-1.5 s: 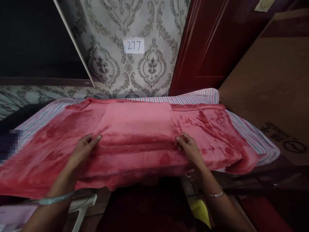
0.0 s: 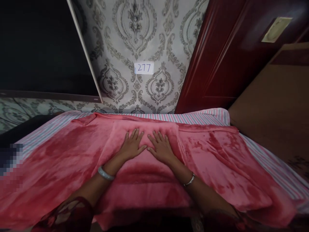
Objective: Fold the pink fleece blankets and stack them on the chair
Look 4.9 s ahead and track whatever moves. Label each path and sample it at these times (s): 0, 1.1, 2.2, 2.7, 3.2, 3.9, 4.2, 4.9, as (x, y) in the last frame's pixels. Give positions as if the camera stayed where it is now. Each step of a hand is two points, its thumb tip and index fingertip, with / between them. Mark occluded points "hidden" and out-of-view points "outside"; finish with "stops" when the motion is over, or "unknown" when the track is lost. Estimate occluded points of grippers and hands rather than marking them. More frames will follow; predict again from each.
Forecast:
left hand: (145, 145)/(143, 133) (162, 175)/(171, 160) (144, 185)/(148, 164) (134, 176)/(136, 160) (128, 177)/(129, 163) (128, 176)/(129, 161) (127, 173)/(128, 158) (146, 172)/(152, 158)
right hand: (147, 148)/(148, 136) (164, 132)/(162, 124) (144, 133)/(142, 125) (131, 138)/(128, 130) (117, 138)/(114, 132) (120, 130)/(120, 123) (145, 154)/(142, 141) (159, 166)/(158, 152)

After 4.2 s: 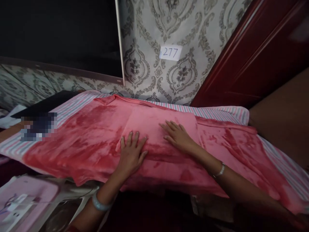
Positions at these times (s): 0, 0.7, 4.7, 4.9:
left hand: (145, 149)/(146, 137) (161, 151)/(168, 140) unknown
right hand: (162, 135)/(160, 125) (174, 149)/(174, 136) (211, 159)/(210, 162) (208, 145)/(201, 142)

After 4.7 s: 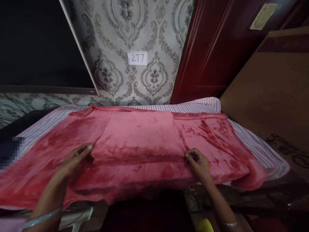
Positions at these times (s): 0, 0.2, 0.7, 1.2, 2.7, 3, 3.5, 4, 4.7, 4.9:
right hand: (186, 152)/(187, 155) (179, 140)/(175, 139) (148, 148)/(142, 138) (155, 128)/(151, 120) (151, 129)/(148, 121) (135, 138)/(129, 130) (141, 121)/(141, 115) (121, 135)/(116, 127) (121, 124)/(121, 118) (122, 124)/(121, 117)

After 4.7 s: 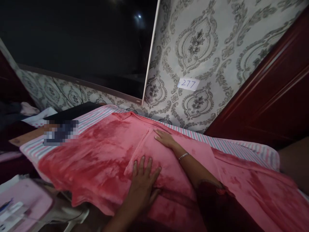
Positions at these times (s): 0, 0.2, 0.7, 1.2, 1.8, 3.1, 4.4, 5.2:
left hand: (155, 187)/(160, 168) (155, 188)/(160, 168) (150, 192)/(154, 169) (154, 194)/(153, 170) (153, 193)/(152, 170) (150, 178)/(150, 161) (146, 175)/(150, 155) (145, 177)/(149, 162)
right hand: (154, 137)/(154, 130) (154, 137)/(154, 130) (144, 146)/(143, 137) (144, 136)/(142, 133) (146, 132)/(144, 127) (206, 206)/(211, 182) (205, 206)/(212, 182) (209, 207)/(213, 186)

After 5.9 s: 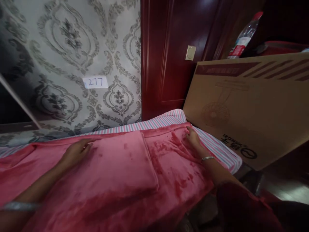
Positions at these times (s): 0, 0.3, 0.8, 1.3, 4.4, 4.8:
large pink fleece blanket: (169, 171) (169, 171) (168, 161) (163, 152) (173, 171) (112, 227)
left hand: (92, 145)/(96, 142) (109, 136)/(110, 134) (112, 129)/(112, 131) (113, 128)/(112, 131) (113, 175)/(118, 164) (109, 189)/(116, 175)

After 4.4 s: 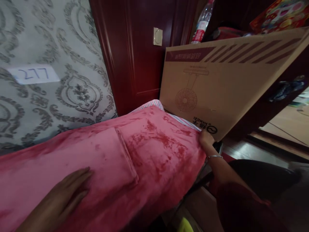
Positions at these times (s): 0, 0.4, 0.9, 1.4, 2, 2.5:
large pink fleece blanket: (154, 161) outside stops
folded pink fleece blanket: (77, 171) (77, 171) (77, 171) (77, 171) (73, 185) (71, 186)
left hand: (83, 187)/(89, 173) (79, 205)/(88, 186) outside outside outside outside
right hand: (201, 133)/(201, 132) (172, 137)/(171, 131) (131, 186)/(130, 167) (136, 189)/(131, 168) (139, 180)/(138, 174) (134, 180)/(134, 176)

